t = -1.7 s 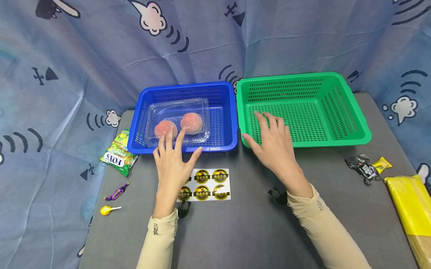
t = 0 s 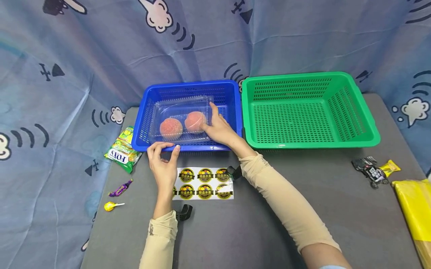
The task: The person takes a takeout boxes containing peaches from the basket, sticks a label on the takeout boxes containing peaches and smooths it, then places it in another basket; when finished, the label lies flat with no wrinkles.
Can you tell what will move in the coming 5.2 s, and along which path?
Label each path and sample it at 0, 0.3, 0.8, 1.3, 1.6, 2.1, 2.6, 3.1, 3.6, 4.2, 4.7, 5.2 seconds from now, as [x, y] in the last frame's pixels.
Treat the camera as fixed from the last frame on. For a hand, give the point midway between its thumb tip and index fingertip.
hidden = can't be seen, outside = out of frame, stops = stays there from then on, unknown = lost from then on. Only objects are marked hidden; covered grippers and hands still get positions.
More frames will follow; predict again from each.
clear plastic box of peaches: [182, 120] [189, 115] [204, 96] [232, 87] [245, 92] [269, 127] [286, 166] [295, 189] [293, 194] stops
left hand: [184, 146] [183, 146] [183, 146] [184, 146] [184, 146] [184, 146] [184, 146] [184, 146] [184, 146] [183, 148] [171, 155] [175, 168]
right hand: [213, 112] [218, 103] [244, 84] [276, 78] [294, 85] [322, 121] [340, 159] [346, 183] [339, 190] [333, 191] [333, 191] [338, 184]

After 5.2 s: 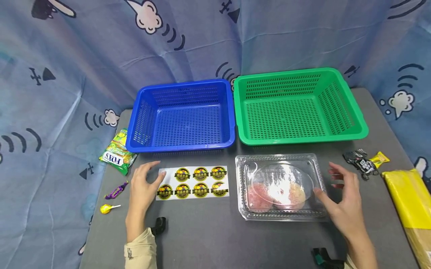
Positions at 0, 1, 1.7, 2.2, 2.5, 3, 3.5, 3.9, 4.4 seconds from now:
white sheet of round stickers: [193, 183] [193, 183] [197, 181] [205, 186] [210, 188] [210, 189] [208, 189] [205, 185] [203, 184]
round black and yellow label: [182, 174] [182, 176] [192, 171] [219, 176] [225, 178] [225, 181] [222, 183] [221, 185] [244, 182]
left hand: [170, 167] [178, 175] [185, 169] [209, 170] [214, 171] [216, 170] [213, 170] [209, 169] [199, 166]
right hand: [329, 176] [278, 186] [250, 190] [240, 178] [240, 176] [239, 179] [237, 185] [238, 187] [259, 179]

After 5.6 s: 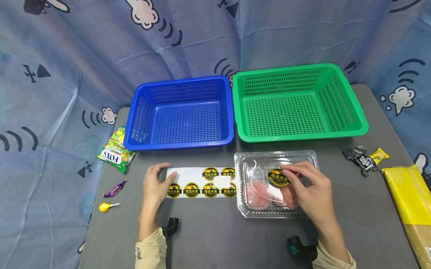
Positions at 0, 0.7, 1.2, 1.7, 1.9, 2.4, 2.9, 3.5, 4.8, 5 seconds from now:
clear plastic box of peaches: [281, 185] [281, 185] [281, 185] [281, 184] [281, 184] [281, 184] [281, 184] [281, 185] [297, 192] [297, 183]
round black and yellow label: [279, 178] [278, 180] [277, 182] [277, 181] [277, 180] [279, 179] [279, 181] [277, 181] [292, 185] [291, 178]
left hand: [180, 169] [221, 166] [241, 174] [249, 179] [250, 179] [251, 179] [251, 178] [249, 179] [254, 178] [253, 172]
right hand: [290, 171] [286, 174] [284, 174] [284, 173] [285, 172] [281, 169] [290, 167] [309, 169] [341, 134] [341, 134]

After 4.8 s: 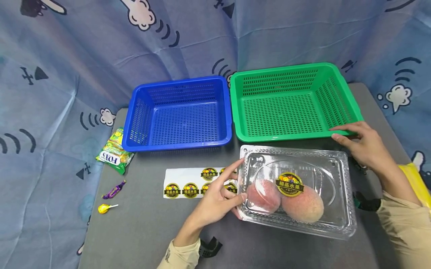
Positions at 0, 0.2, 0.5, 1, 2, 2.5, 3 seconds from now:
clear plastic box of peaches: [295, 191] [294, 182] [301, 163] [298, 102] [286, 105] stops
round black and yellow label: [290, 185] [289, 177] [294, 157] [292, 95] [287, 99] stops
left hand: [252, 178] [251, 172] [254, 154] [255, 103] [266, 97] stops

